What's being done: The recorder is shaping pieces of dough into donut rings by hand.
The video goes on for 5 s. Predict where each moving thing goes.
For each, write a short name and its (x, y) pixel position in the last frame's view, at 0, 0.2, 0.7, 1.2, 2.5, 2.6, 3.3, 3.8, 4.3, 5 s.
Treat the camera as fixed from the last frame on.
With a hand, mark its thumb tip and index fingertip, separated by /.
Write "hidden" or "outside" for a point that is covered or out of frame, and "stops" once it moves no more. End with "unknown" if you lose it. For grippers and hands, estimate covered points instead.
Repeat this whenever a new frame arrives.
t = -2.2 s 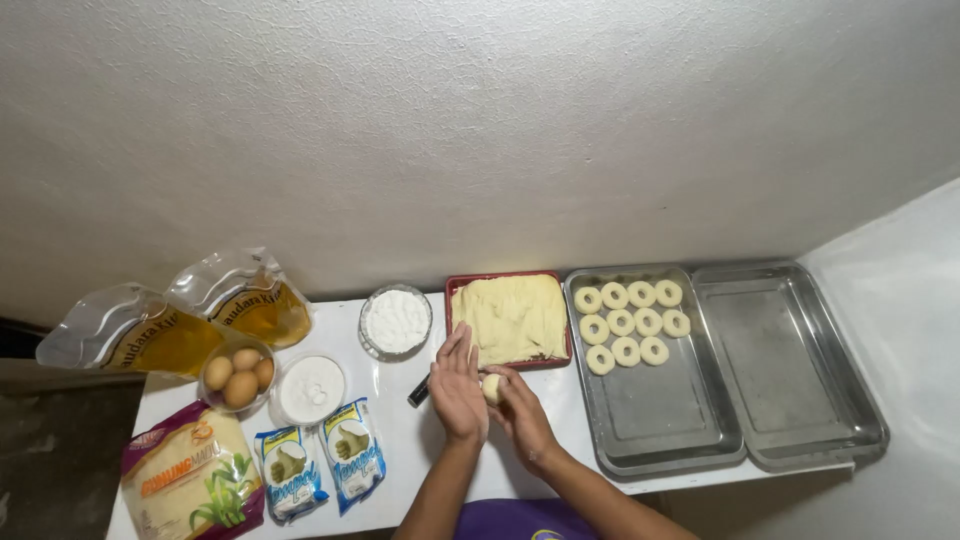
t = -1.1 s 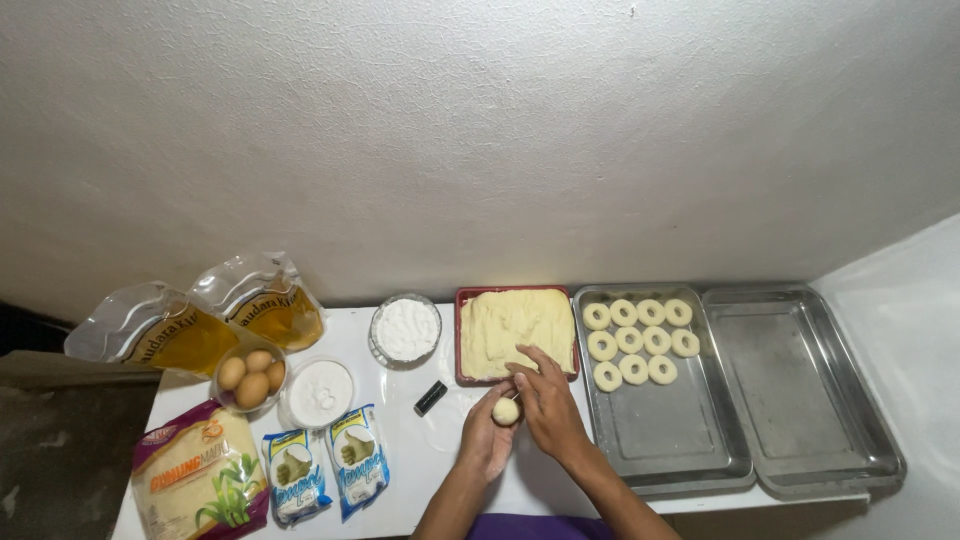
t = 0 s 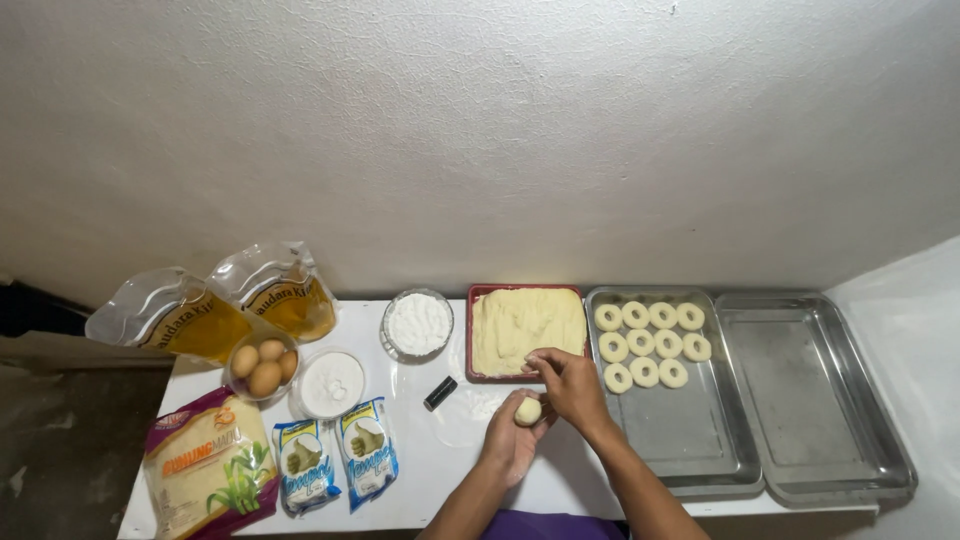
small pale dough piece: (528, 411) (524, 410) hidden hidden hidden (548, 424) (544, 414) (542, 407) stops
left hand: (520, 392)/(534, 397) (511, 391)/(535, 392) (502, 382)/(538, 376) (494, 379)/(529, 364) (529, 394)/(559, 385) (538, 403)/(556, 382) (507, 387)/(547, 379) (525, 397)/(542, 386) (521, 391)/(550, 380) (515, 384)/(556, 382)
right hand: (533, 363)/(529, 358) (529, 363)/(527, 360) (495, 393)/(494, 358) (488, 424)/(505, 367) (519, 379)/(513, 379) (548, 351)/(542, 365) (508, 385)/(527, 347) (541, 344)/(543, 325) (523, 357)/(531, 328) (530, 355)/(541, 323)

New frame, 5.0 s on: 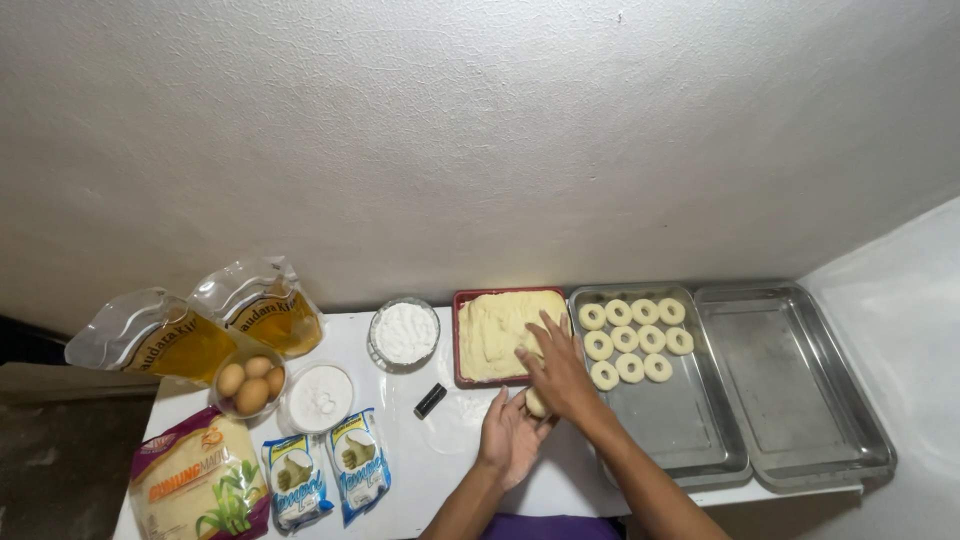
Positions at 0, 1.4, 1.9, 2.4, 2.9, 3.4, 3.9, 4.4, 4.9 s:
left hand: (503, 386)/(544, 381) (514, 394)/(535, 382) (505, 384)/(533, 372) (488, 391)/(528, 372) (494, 387)/(530, 374) (519, 402)/(537, 386) (489, 388)/(535, 377) (479, 391)/(522, 369) (493, 387)/(534, 378)
right hand: (517, 356)/(527, 324) (519, 336)/(525, 317) (480, 382)/(487, 346) (457, 432)/(462, 392) (495, 382)/(508, 344) (527, 342)/(533, 321) (487, 393)/(496, 355) (465, 440)/(472, 390) (498, 371)/(511, 342)

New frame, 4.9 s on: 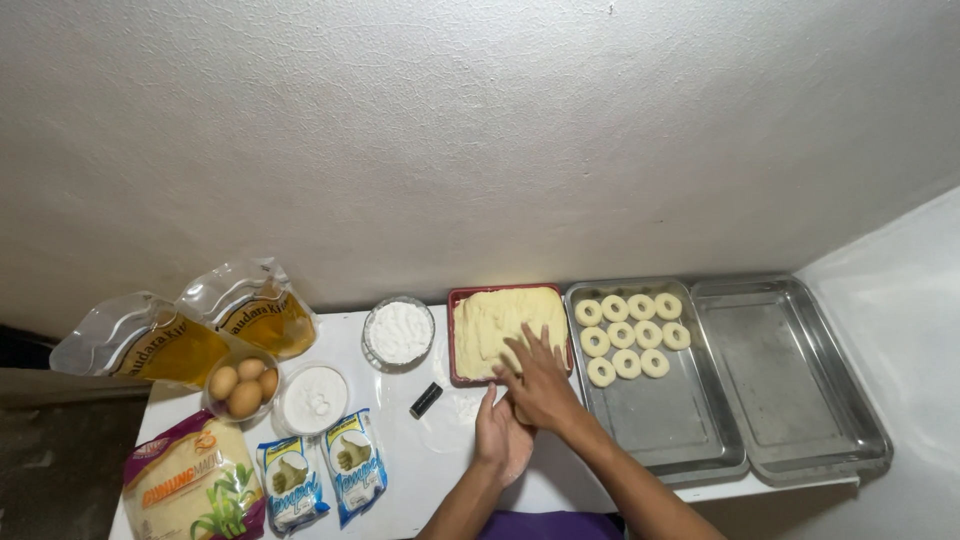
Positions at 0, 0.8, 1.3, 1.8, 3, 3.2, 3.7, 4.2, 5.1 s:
small pale dough piece: hidden hidden (491, 416) (517, 412) (532, 412) (528, 411) stops
left hand: (490, 384)/(532, 375) (492, 388)/(528, 374) (506, 429)/(502, 405) (502, 435)/(497, 400) (455, 445)/(462, 423) (455, 446)/(462, 425) (464, 450)/(472, 430) (501, 441)/(506, 411) (508, 442)/(520, 408)
right hand: (495, 368)/(509, 339) (475, 416)/(484, 378) (578, 384)/(570, 391) (558, 427)/(558, 417) (528, 435)/(541, 400) (521, 427)/(532, 393) (529, 432)/(535, 403) (532, 436)/(535, 395) (521, 440)/(522, 404)

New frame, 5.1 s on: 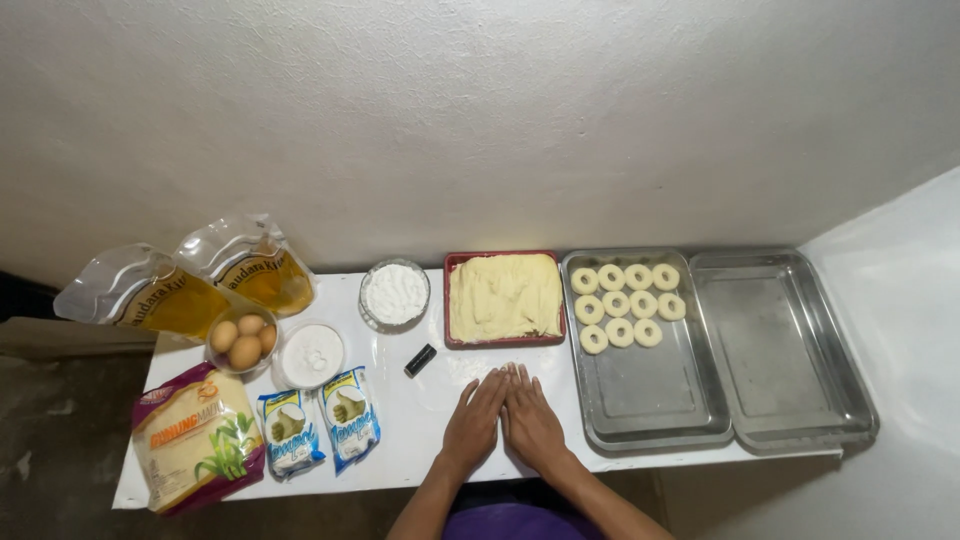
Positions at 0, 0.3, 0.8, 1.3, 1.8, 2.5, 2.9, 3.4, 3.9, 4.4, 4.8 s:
right hand: (506, 407)/(508, 373) (510, 411)/(517, 371) (509, 413)/(517, 375) (516, 383)/(521, 373) (540, 366)/(537, 369) (537, 389)/(533, 374) (504, 418)/(513, 376) (502, 413)/(504, 376) (503, 405)/(502, 369) (505, 405)/(510, 369) (509, 406)/(517, 370)

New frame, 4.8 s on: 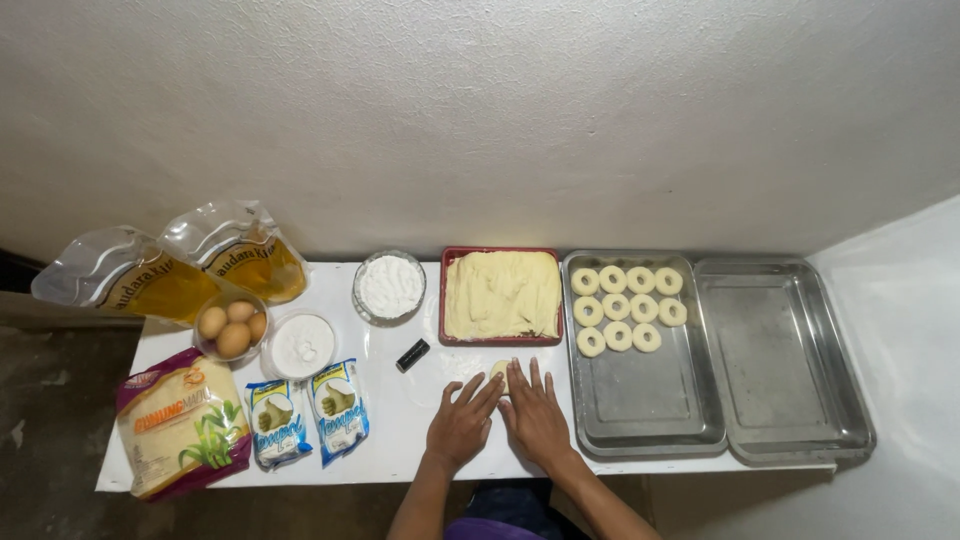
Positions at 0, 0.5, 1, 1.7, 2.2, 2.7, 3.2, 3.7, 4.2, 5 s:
right hand: (502, 403)/(512, 366) (500, 419)/(508, 381) (498, 412)/(508, 377) (500, 404)/(507, 370) (501, 407)/(504, 372) (506, 411)/(508, 377) (497, 405)/(505, 367) (507, 385)/(523, 363) (507, 382)/(511, 368) (501, 415)/(501, 377)

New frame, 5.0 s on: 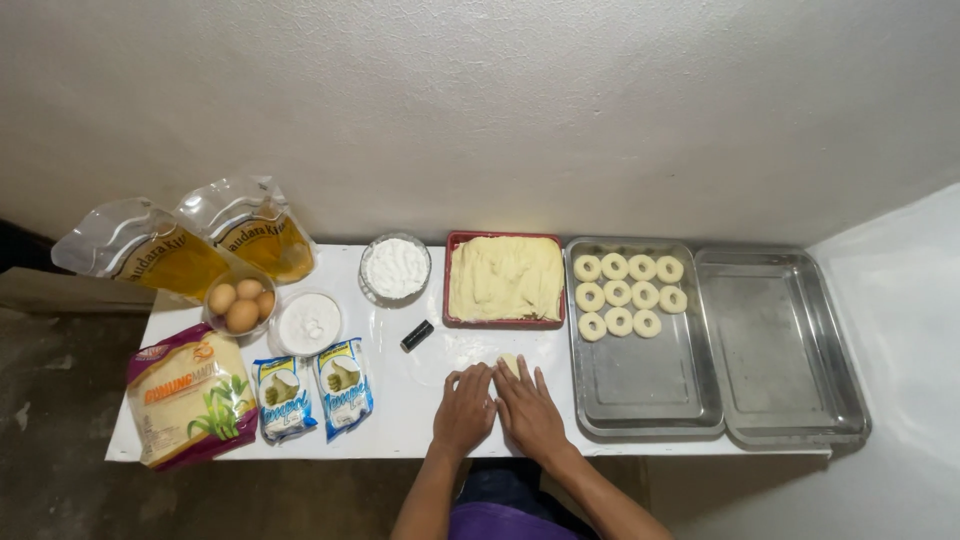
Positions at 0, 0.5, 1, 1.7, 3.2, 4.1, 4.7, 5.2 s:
right hand: (499, 400)/(500, 364) (510, 374)/(509, 354) (515, 379)/(505, 360) (494, 408)/(503, 366) (494, 404)/(502, 365) (506, 372)/(501, 357) (522, 378)/(515, 361) (522, 389)/(520, 370)

